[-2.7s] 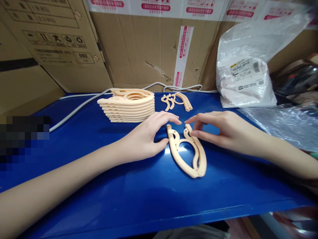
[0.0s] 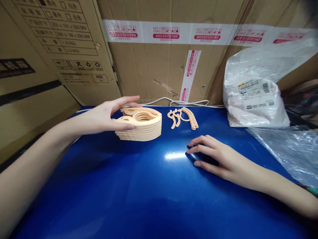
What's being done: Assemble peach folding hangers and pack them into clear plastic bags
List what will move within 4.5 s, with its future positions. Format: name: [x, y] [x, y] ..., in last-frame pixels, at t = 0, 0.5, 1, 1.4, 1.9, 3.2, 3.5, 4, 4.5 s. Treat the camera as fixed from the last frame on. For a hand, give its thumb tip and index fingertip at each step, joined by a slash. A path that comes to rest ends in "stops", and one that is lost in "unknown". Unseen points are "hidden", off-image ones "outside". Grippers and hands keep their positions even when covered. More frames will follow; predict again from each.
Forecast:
large peach hanger hook: [183, 115] [183, 115] [183, 115] [183, 115] [183, 115] [187, 137] [187, 137] [188, 141] [188, 143]
curved peach hanger arm: [190, 118] [190, 118] [190, 118] [190, 118] [190, 118] [190, 118] [190, 118] [198, 144] [199, 143]
curved peach hanger arm: [193, 117] [193, 117] [193, 117] [193, 117] [193, 117] [199, 124] [201, 124] [203, 139] [204, 139]
small peach hanger clip: [177, 119] [177, 119] [177, 119] [177, 119] [177, 119] [176, 131] [176, 130] [175, 129] [173, 128]
small peach hanger clip: [172, 119] [172, 119] [172, 119] [172, 119] [172, 119] [168, 132] [168, 131] [167, 131] [166, 129]
left hand: [136, 125]/[140, 97] [129, 103]/[133, 96] [133, 110]/[133, 108] [129, 103]/[131, 99] [187, 162]/[190, 144] [192, 155]/[187, 136] [190, 148]/[188, 135] [189, 148]/[191, 139] [187, 147]/[188, 141]
right hand: [196, 163]/[187, 157] [197, 162]/[187, 156] [197, 162]/[188, 157] [198, 160]/[187, 156] [197, 149]/[189, 142] [195, 131]/[189, 121] [195, 129]/[195, 132] [196, 135]/[192, 127] [196, 133]/[194, 126]

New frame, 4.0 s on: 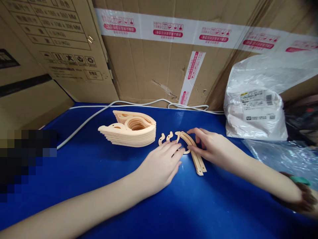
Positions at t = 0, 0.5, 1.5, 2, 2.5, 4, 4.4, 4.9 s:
large peach hanger hook: [183, 147] [183, 149] [199, 128] [200, 132] [199, 135] [191, 134] stops
curved peach hanger arm: [193, 150] [194, 149] [193, 147] [185, 159] [184, 155] [163, 156] stops
small peach hanger clip: [161, 139] [160, 139] [156, 148] stops
left hand: [181, 161]/[185, 150] [180, 160]/[182, 152] [198, 201]/[204, 171] [196, 188]/[191, 185] [189, 178]/[190, 168] [181, 161]/[180, 153] [177, 159]/[177, 152] [177, 157]/[170, 154]
right hand: [190, 146]/[188, 136] [190, 143]/[189, 135] [194, 135]/[197, 143] [194, 143]/[195, 145] [195, 144]/[191, 142] [187, 142]/[187, 143] [186, 146]/[189, 138] [186, 143]/[187, 132]

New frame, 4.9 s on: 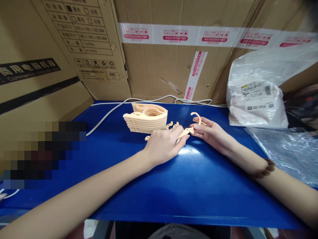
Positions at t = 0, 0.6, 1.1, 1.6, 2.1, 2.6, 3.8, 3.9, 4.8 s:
left hand: [186, 136]/[180, 137] [181, 138]/[178, 140] [182, 138]/[179, 140] [185, 137]/[183, 134] [189, 138]/[191, 132] [188, 140]/[190, 131] [187, 139]/[187, 132] stops

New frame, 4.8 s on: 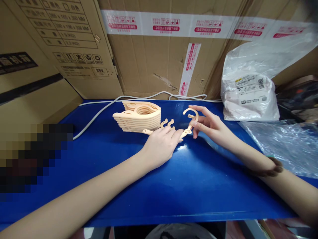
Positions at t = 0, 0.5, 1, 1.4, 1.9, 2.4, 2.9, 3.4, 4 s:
large peach hanger hook: [193, 118] [192, 118] [192, 120] [194, 117] [181, 121] [179, 122] [178, 122] [178, 122] [179, 125]
curved peach hanger arm: [167, 137] [167, 137] [166, 138] [165, 139] [162, 146] [164, 147] [163, 148] [163, 149] [162, 151]
curved peach hanger arm: [202, 123] [202, 123] [202, 123] [202, 123] [203, 123] [203, 124] [202, 136] [200, 140] [200, 141]
left hand: [181, 139]/[180, 132] [181, 139]/[180, 132] [180, 140]/[180, 132] [179, 138]/[184, 127] [181, 137]/[180, 136] [181, 136]/[182, 137] [179, 136]/[181, 135] [182, 134]/[182, 136] [182, 137]/[182, 139]
right hand: [191, 123]/[188, 109] [190, 124]/[188, 110] [188, 125]/[186, 112] [192, 119]/[191, 110] [197, 121]/[200, 122] [199, 123]/[199, 125] [186, 136]/[201, 144] [184, 142]/[197, 145] [184, 144]/[190, 145]

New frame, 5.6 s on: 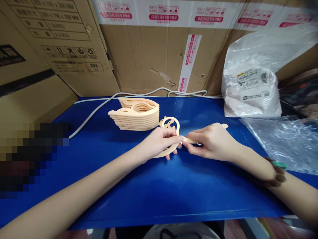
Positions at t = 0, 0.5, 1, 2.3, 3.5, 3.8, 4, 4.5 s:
large peach hanger hook: [172, 124] [179, 126] [175, 122] [179, 121] [190, 121] [190, 124] stops
curved peach hanger arm: [164, 153] [157, 142] [154, 140] [157, 141] [185, 138] stops
curved peach hanger arm: [201, 140] [199, 136] [199, 128] [186, 120] [189, 116] [189, 120] stops
left hand: [192, 139]/[182, 144] [183, 138]/[175, 143] [178, 135]/[172, 138] [182, 142]/[177, 135] [180, 140]/[178, 137] stops
right hand: [185, 144]/[193, 147] [188, 133]/[196, 139] [191, 136]/[183, 138] [184, 130]/[184, 131] [199, 124]/[192, 123] stops

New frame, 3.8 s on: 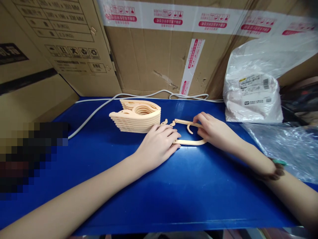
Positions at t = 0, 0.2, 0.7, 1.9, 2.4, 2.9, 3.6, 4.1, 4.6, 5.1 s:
large peach hanger hook: [191, 127] [192, 128] [192, 127] [201, 119] [202, 119] [200, 121] [203, 118] [201, 120] [199, 122] [198, 122]
curved peach hanger arm: [186, 143] [186, 143] [187, 143] [195, 135] [196, 133] [196, 135] [198, 131] [197, 133] [196, 136] [194, 138]
curved peach hanger arm: [190, 123] [191, 124] [191, 123] [203, 114] [203, 113] [201, 116] [204, 113] [202, 114] [200, 116] [199, 115]
small peach hanger clip: [172, 125] [172, 125] [172, 125] [174, 130] [177, 145] [176, 136] [178, 138] [179, 137] [178, 135] [173, 135]
left hand: [181, 144]/[180, 139] [180, 144]/[179, 140] [180, 145]/[179, 141] [179, 143]/[176, 143] [183, 149]/[176, 136] [174, 147]/[177, 138] [175, 142]/[181, 133] [182, 141]/[177, 136] [182, 138]/[173, 142] [170, 136]/[168, 141]
right hand: [200, 128]/[194, 126] [201, 128]/[195, 126] [201, 127]/[196, 126] [186, 137]/[184, 135] [187, 134]/[185, 128] [186, 136]/[184, 135] [189, 132]/[188, 132] [187, 134]/[185, 133] [186, 138]/[181, 135] [185, 142]/[181, 139]

